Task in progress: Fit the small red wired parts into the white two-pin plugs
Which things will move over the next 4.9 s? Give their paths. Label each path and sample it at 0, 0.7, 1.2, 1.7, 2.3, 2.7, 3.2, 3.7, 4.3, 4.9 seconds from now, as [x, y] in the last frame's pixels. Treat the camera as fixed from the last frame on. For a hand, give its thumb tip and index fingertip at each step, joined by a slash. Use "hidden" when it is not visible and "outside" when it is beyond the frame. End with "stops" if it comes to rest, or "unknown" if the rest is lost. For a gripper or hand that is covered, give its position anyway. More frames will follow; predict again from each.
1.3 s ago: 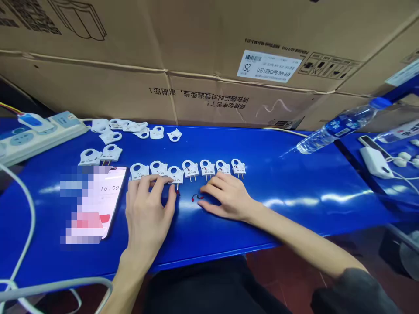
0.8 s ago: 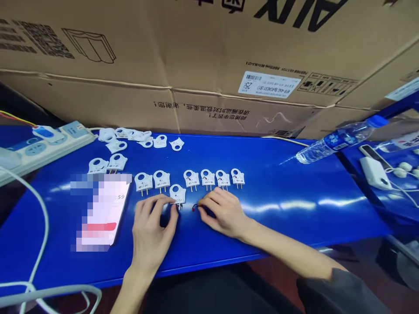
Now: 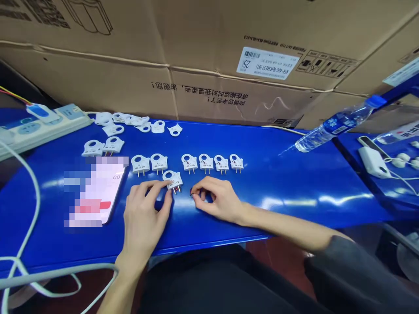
white two-pin plug: [173, 180] [183, 187] [184, 186] [184, 186] [171, 174] [170, 162] [172, 160] stops
white two-pin plug: [158, 162] [158, 162] [158, 162] [158, 162] [158, 162] [158, 162] [158, 162] [158, 162] [156, 165] [184, 173]
small red wired part: [192, 193] [184, 186] [185, 185] [182, 185] [168, 175] [168, 162] [170, 160] stops
left hand: [170, 190]/[171, 182] [180, 197]/[182, 188] [180, 198]/[186, 190] [178, 196]/[182, 189] [165, 185]/[166, 177] [165, 167]/[167, 162] [167, 164]/[169, 161] [153, 172]/[152, 166] [153, 173]/[151, 166] [176, 184]/[181, 175]
right hand: [195, 194]/[193, 195] [186, 185]/[184, 184] [187, 184]/[186, 185] [187, 184]/[183, 184] [195, 189]/[186, 185] [195, 193]/[189, 189] [200, 187]/[186, 176] [198, 189]/[186, 182] [194, 192]/[187, 191] [191, 198]/[189, 193]

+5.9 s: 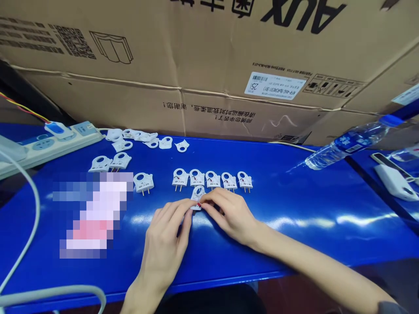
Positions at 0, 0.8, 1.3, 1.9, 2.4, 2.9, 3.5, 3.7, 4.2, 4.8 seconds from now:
white two-pin plug: [198, 197] [203, 200] [204, 203] [205, 204] [204, 203] [164, 176] stops
white two-pin plug: [143, 181] [143, 181] [143, 181] [143, 181] [143, 181] [143, 181] [142, 181] [142, 181] [157, 215] [198, 224]
small red wired part: [199, 205] [204, 202] [203, 205] [204, 205] [201, 202] [161, 177] stops
small red wired part: [182, 213] [182, 213] [182, 213] [182, 213] [182, 213] [182, 213] [179, 213] [180, 214] [190, 220] [195, 217]
left hand: [190, 213]/[197, 204] [195, 215]/[205, 206] [196, 218]/[208, 209] [195, 217]/[207, 207] [195, 217]/[203, 208] [159, 190]/[160, 181] [154, 185]/[156, 177] [147, 190]/[146, 179] [153, 232]/[156, 219] [192, 234]/[191, 223]
right hand: [203, 205]/[200, 204] [207, 202]/[209, 194] [208, 202]/[207, 201] [208, 204]/[204, 202] [212, 200]/[205, 198] [210, 205]/[202, 205] [192, 228]/[179, 214] [193, 228]/[182, 216] [193, 225]/[193, 225] [198, 214]/[194, 217]

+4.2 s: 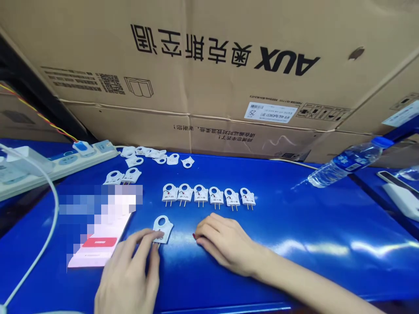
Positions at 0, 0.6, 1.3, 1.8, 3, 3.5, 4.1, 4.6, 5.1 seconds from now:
white two-pin plug: [162, 229] [202, 240] [203, 237] [160, 223] [153, 194] stops
small red wired part: [194, 235] [199, 233] [199, 235] [156, 224] [150, 194] stops
left hand: [158, 248]/[162, 233] [196, 250]/[195, 239] [196, 249]/[192, 236] [158, 245]/[158, 234] [192, 257]/[190, 227] [197, 257]/[192, 224] [193, 253]/[187, 222] [133, 261]/[154, 213] [203, 261]/[197, 221]
right hand: [198, 241]/[197, 241] [202, 230]/[198, 233] [208, 222]/[199, 227] [204, 234]/[195, 234] [212, 257]/[222, 225] [209, 254]/[218, 218] [215, 255]/[220, 219] [275, 247]/[243, 206] [226, 260]/[227, 223]

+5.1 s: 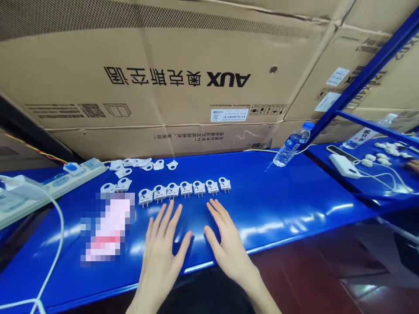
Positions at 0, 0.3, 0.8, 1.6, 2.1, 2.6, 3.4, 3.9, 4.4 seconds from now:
small red wired part: [223, 184] [223, 184] [222, 183] [211, 206] stops
small red wired part: [210, 187] [210, 187] [210, 187] [210, 185] [210, 185] [206, 206] stops
right hand: [205, 228]/[205, 204] [213, 215]/[206, 202] [224, 183]/[221, 184] [212, 186]/[209, 187] [212, 184]/[210, 186] [204, 185]/[201, 187] [198, 186]/[197, 187] stops

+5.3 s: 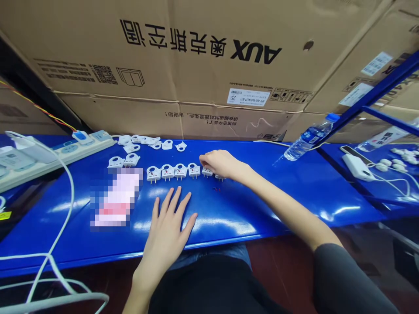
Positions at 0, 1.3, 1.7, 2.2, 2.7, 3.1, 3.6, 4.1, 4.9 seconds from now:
small red wired part: [179, 171] [179, 171] [179, 171] [178, 170] [183, 165] [191, 175] hidden hidden hidden
small red wired part: [165, 172] [165, 172] [165, 172] [165, 172] [165, 172] [165, 172] [163, 169] [184, 175] hidden
small red wired part: [192, 170] [191, 166] [202, 178] hidden hidden hidden hidden hidden hidden
right hand: [206, 162]/[205, 165] [195, 164]/[192, 166] [205, 178]/[204, 179] [181, 167]/[178, 169] [189, 166]/[185, 168] [195, 175]/[192, 176] [167, 167]/[165, 169] [190, 177]/[186, 177] [152, 169]/[150, 171]

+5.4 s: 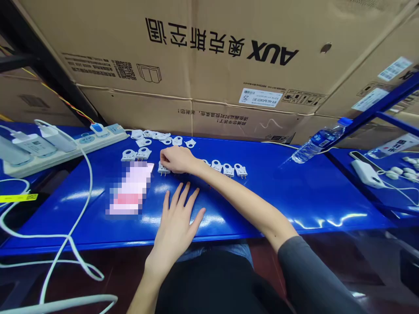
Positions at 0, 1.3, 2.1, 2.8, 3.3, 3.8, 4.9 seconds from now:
left hand: [202, 207]/[199, 189] [203, 207]/[200, 187] [203, 207]/[200, 187] [203, 206]/[200, 185] [204, 204]/[202, 183] [203, 202]/[196, 180] [203, 203]/[202, 184]
right hand: [165, 158]/[164, 162] [217, 190]/[216, 180] [211, 192]/[207, 181] [216, 205]/[216, 187] [214, 201]/[215, 182] [221, 199]/[223, 178] [216, 205]/[216, 185]

